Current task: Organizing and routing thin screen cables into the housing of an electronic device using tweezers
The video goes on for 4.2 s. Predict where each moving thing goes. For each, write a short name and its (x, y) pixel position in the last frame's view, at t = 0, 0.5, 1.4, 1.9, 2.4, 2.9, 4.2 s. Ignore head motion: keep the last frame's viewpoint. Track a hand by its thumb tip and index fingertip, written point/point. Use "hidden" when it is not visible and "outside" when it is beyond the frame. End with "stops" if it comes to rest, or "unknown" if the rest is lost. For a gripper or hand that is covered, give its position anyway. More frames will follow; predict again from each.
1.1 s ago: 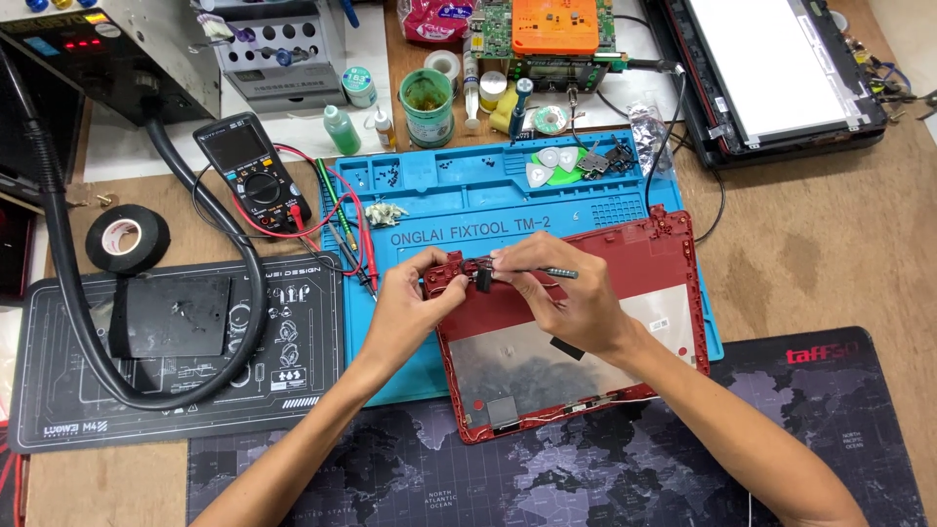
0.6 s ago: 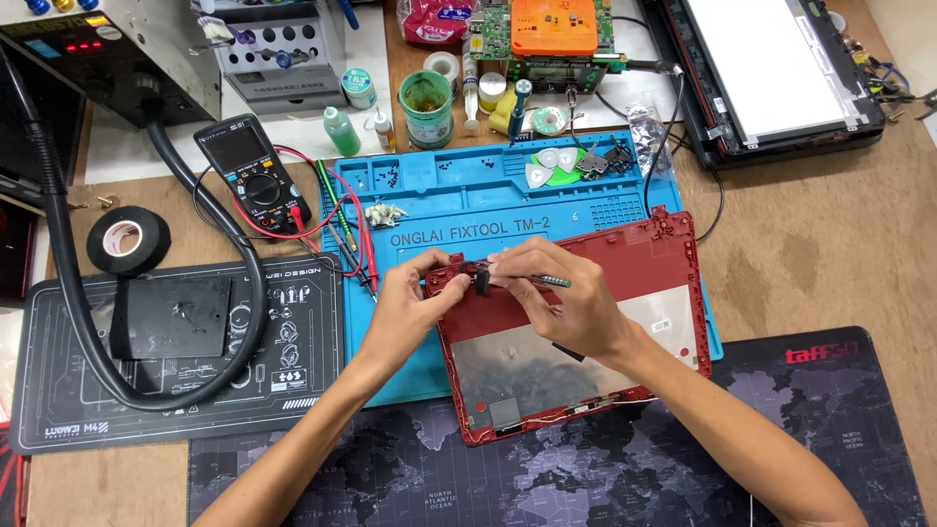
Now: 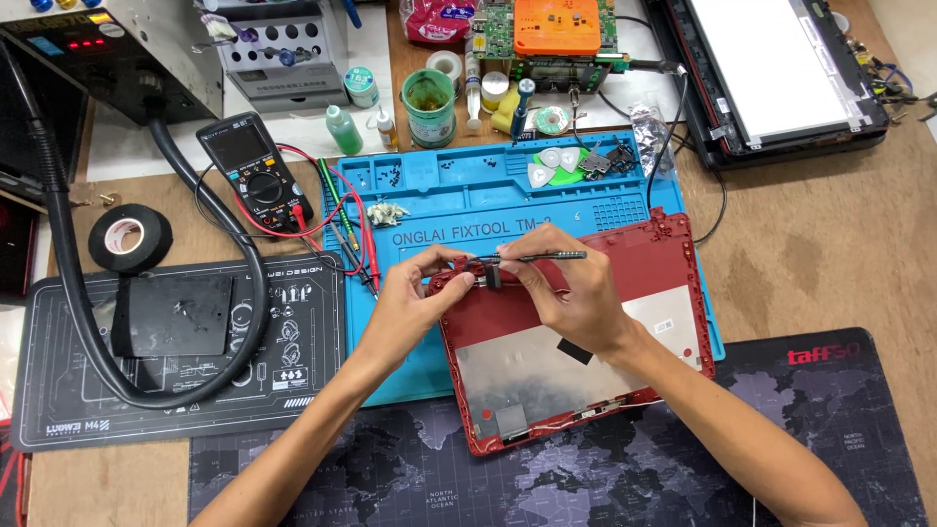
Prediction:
metal tweezers: (533, 256) (536, 246) (512, 298) (509, 283) (508, 249) (515, 293) (520, 277)
right hand: (507, 260)/(507, 260) (510, 253)/(507, 250) (506, 304)/(499, 290) (491, 288)/(493, 272) (504, 258)/(501, 254) (510, 300)/(512, 289) (502, 274)/(503, 267)

